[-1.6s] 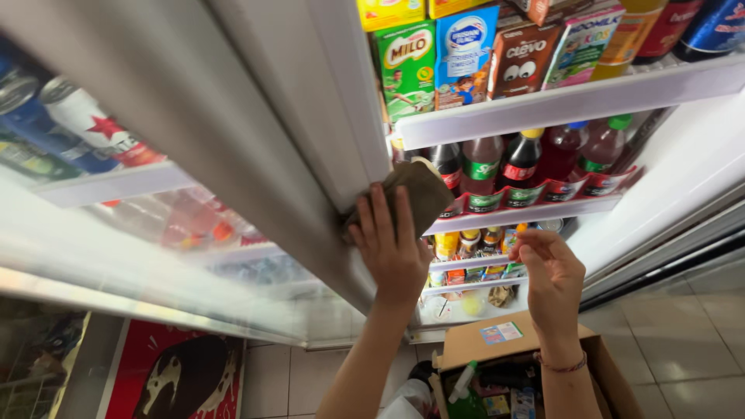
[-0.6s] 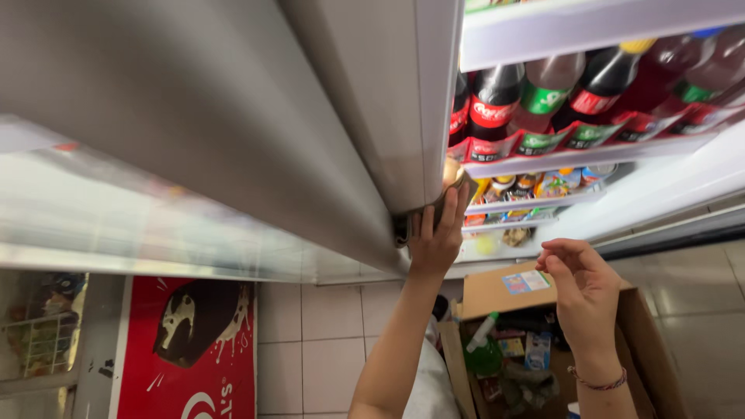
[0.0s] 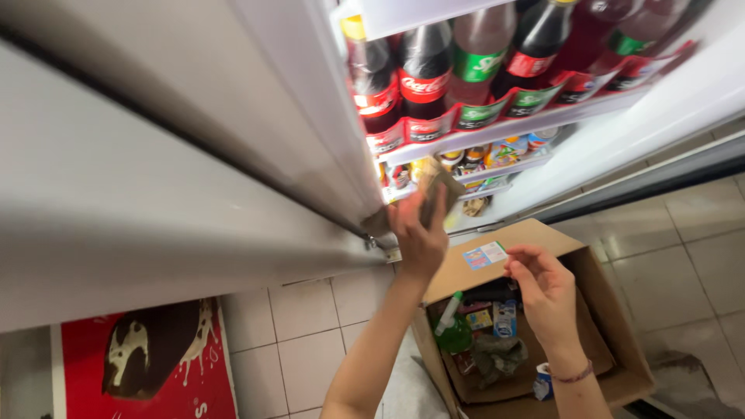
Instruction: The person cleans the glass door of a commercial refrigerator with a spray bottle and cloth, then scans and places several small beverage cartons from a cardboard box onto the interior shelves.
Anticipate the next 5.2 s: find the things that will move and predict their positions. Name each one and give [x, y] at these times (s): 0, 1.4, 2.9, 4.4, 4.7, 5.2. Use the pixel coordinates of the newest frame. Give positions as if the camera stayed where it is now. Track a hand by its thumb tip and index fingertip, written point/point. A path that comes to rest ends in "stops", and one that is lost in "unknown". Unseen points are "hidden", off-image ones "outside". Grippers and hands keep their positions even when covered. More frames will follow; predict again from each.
brown cloth: [428, 196] [449, 174] [641, 381] outside hidden hidden
green checked cloth: [498, 357] [498, 357] [557, 326] outside outside hidden
left hand: [428, 213]/[437, 192] [455, 196]/[458, 170] [568, 340]/[563, 330] unknown
right hand: [513, 264]/[508, 253] [524, 253]/[518, 247] [596, 370]/[613, 375] outside outside unknown

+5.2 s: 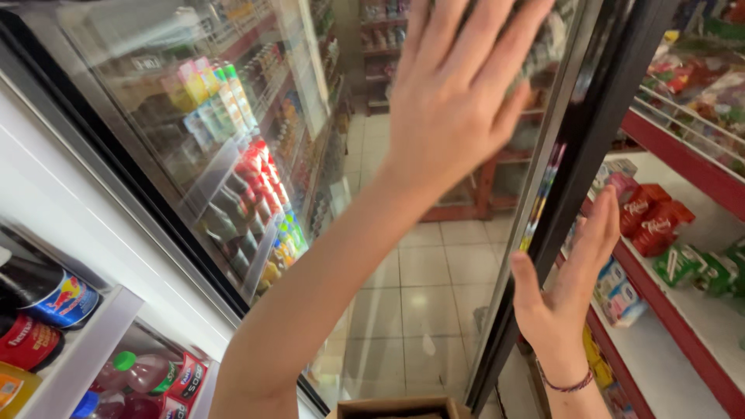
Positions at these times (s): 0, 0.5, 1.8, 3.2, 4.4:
green checked cloth: [518, 41] [540, 93] [292, 280] [445, 114] [341, 323]
left hand: [502, 94]/[521, 38] [529, 146]/[562, 103] [319, 282]/[336, 272] [456, 155]/[475, 119] [359, 340]/[380, 327]
right hand: [515, 246]/[598, 195] [520, 226]/[596, 166] [372, 235]/[416, 187] [546, 263]/[578, 235] [399, 324]/[413, 289]

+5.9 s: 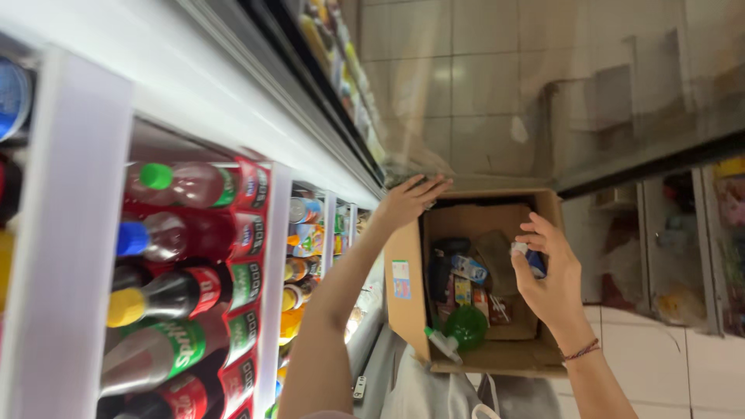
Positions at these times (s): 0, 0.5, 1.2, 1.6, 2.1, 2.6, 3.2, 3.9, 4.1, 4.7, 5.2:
green checked cloth: [414, 180] [510, 153] [591, 163] [613, 138] [543, 178] [470, 188] [282, 127] outside outside hidden hidden
left hand: [428, 202]/[445, 186] [510, 162]/[545, 151] [588, 174]/[621, 164] [606, 165]/[634, 157] [550, 202]/[557, 194] [495, 211]/[496, 197] [316, 125]/[250, 111] outside unknown
right hand: [518, 251]/[531, 215] [555, 261]/[564, 238] [556, 265]/[572, 239] [556, 268]/[566, 246] [557, 274]/[563, 254] [492, 232]/[493, 216] [372, 205]/[357, 191] [277, 168]/[258, 144] [155, 85]/[116, 36] outside unknown

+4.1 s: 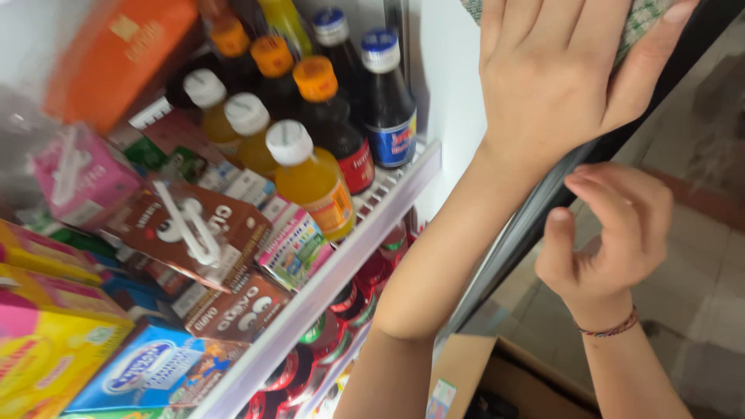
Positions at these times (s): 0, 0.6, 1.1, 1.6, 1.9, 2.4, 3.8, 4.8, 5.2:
green checked cloth: [605, 23] outside [562, 5] [521, 91] [464, 247] [360, 239] [316, 380] [287, 390] outside
left hand: [684, 1]/outside outside [648, 47]/outside [574, 147]/[549, 60] [493, 266]/[498, 237] [385, 241]/[381, 202] [339, 381]/[326, 360] [310, 383]/[304, 361] outside
right hand: [564, 199]/[576, 176] [537, 194]/[531, 136] [582, 121]/[574, 50] [568, 182]/[588, 84] [512, 205]/[515, 140] [459, 262]/[448, 216] [399, 367]/[388, 342] [398, 388]/[388, 366] outside

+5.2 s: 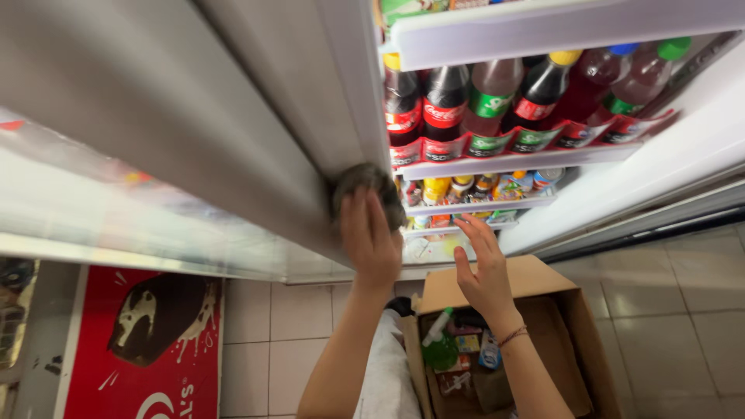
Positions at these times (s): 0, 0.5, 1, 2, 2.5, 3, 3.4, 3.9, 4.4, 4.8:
green checked cloth: [367, 198] [403, 52] [415, 217] [404, 214] [532, 314] [567, 400] [556, 401] [581, 368] [579, 347] [579, 347]
black barcode scanner: [468, 318] [468, 318] [468, 318] [468, 318] [468, 318] [623, 315] [621, 314] [640, 321] [646, 311] [638, 313]
left hand: [393, 221]/[395, 194] [399, 73]/[387, 12] [422, 222]/[433, 204] [439, 223]/[439, 218] [592, 310]/[597, 298] [580, 312]/[585, 285] [573, 308]/[582, 273] [594, 322]/[596, 305] [603, 309]/[606, 297] [599, 314]/[603, 301]
right hand: [459, 246]/[459, 220] [423, 200]/[423, 172] [476, 247]/[474, 224] [506, 282]/[503, 266] [589, 314]/[598, 305] [646, 407]/outside [639, 415]/outside [646, 383]/[691, 403] [574, 333]/[600, 319] [567, 331]/[596, 318]

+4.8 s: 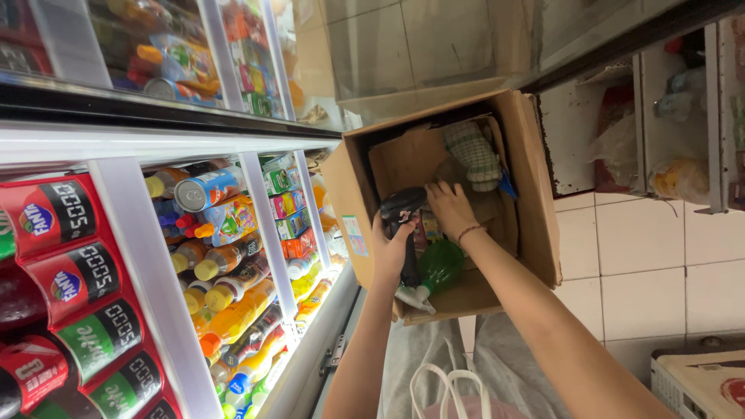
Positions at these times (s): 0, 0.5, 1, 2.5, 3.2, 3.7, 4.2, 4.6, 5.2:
black barcode scanner: [402, 209] [404, 214] [400, 214] [466, 318] [409, 406] outside outside outside outside
blue Frisian Flag milk carton: hidden hidden [430, 193] [511, 131] [383, 189] outside outside outside outside
left hand: [411, 224]/[398, 206] [415, 228]/[400, 209] [408, 236]/[411, 222] outside/[478, 402] outside outside unknown
right hand: [441, 213]/[426, 183] [452, 223]/[430, 201] [440, 203]/[441, 198] [537, 238]/[500, 192] [345, 391]/[320, 366] unknown

